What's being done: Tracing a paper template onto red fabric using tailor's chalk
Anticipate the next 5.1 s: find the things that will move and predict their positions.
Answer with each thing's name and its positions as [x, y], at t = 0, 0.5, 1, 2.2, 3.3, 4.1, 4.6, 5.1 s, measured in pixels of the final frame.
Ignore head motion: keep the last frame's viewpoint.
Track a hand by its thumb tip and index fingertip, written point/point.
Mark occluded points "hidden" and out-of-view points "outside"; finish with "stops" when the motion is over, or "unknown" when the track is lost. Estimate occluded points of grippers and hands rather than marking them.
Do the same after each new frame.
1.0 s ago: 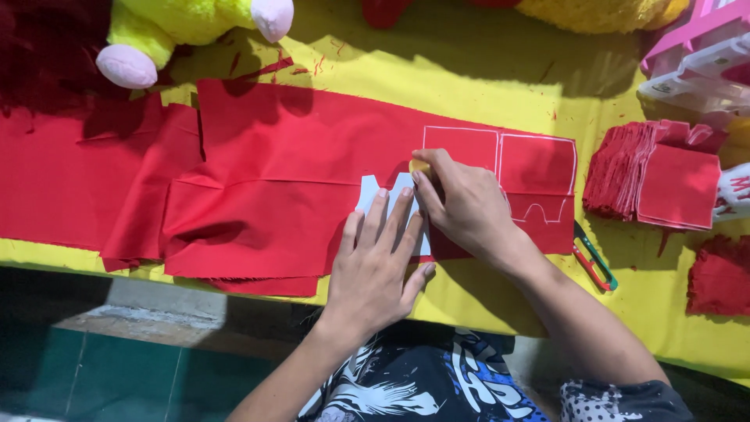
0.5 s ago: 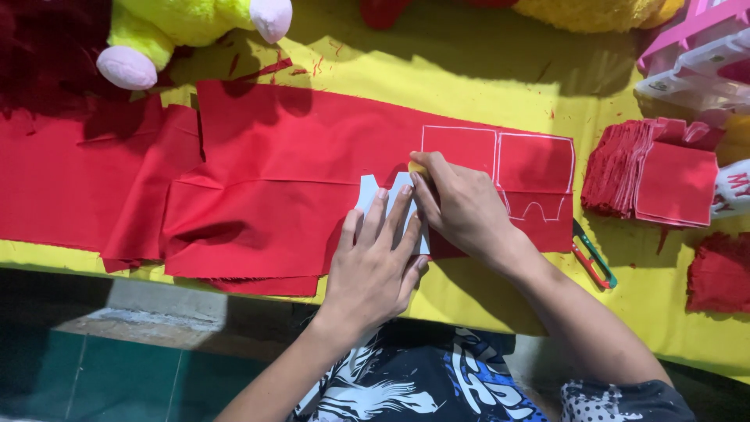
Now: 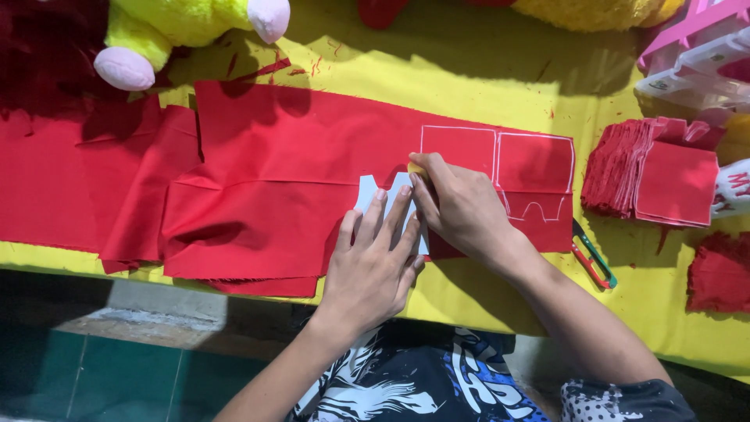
yellow tailor's chalk: [415, 168] [416, 182] [420, 196] [420, 199] [435, 218] [433, 237] [433, 238] [453, 243]
left hand: [426, 255]/[418, 217] [423, 252]/[419, 214] [419, 251]/[418, 215] [414, 248]/[417, 215] [414, 244]/[418, 215] [388, 242]/[417, 218] [380, 253]/[416, 218] [369, 253]/[419, 216]
right hand: [411, 180]/[411, 162] [418, 195]/[417, 181] [430, 208]/[437, 208] [435, 204]/[430, 206] [434, 230]/[433, 213] [434, 251]/[434, 241] [433, 248]/[434, 241] [457, 253]/[453, 229]

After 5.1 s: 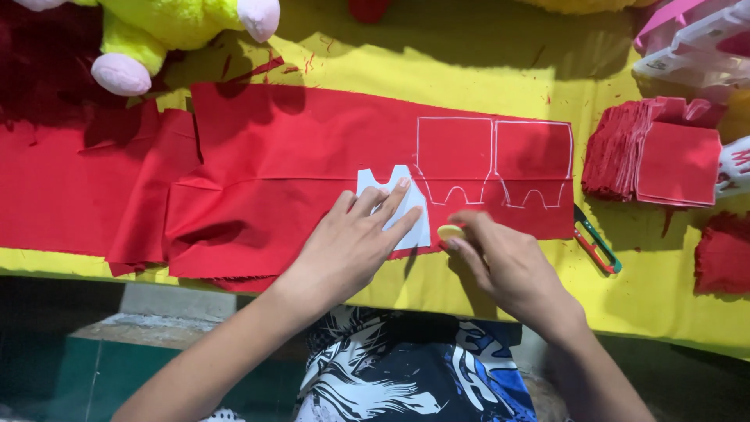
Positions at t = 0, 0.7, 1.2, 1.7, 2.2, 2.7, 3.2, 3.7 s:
yellow tailor's chalk: [450, 232] [418, 251] [417, 252] [417, 254] [392, 255] [403, 255] [413, 254] [442, 202]
left hand: [368, 246]/[415, 207] [386, 239]/[412, 230] [388, 235]/[409, 225] [386, 231]/[407, 224] [388, 232]/[408, 224] [391, 236]/[410, 224] [389, 231]/[406, 222] [385, 257]/[410, 224]
right hand: [455, 242]/[450, 218] [436, 255]/[426, 251] [366, 272]/[369, 276] [435, 261]/[428, 258] [407, 263]/[402, 259] [363, 274]/[368, 278] [430, 263]/[424, 257] [449, 207]/[442, 200]

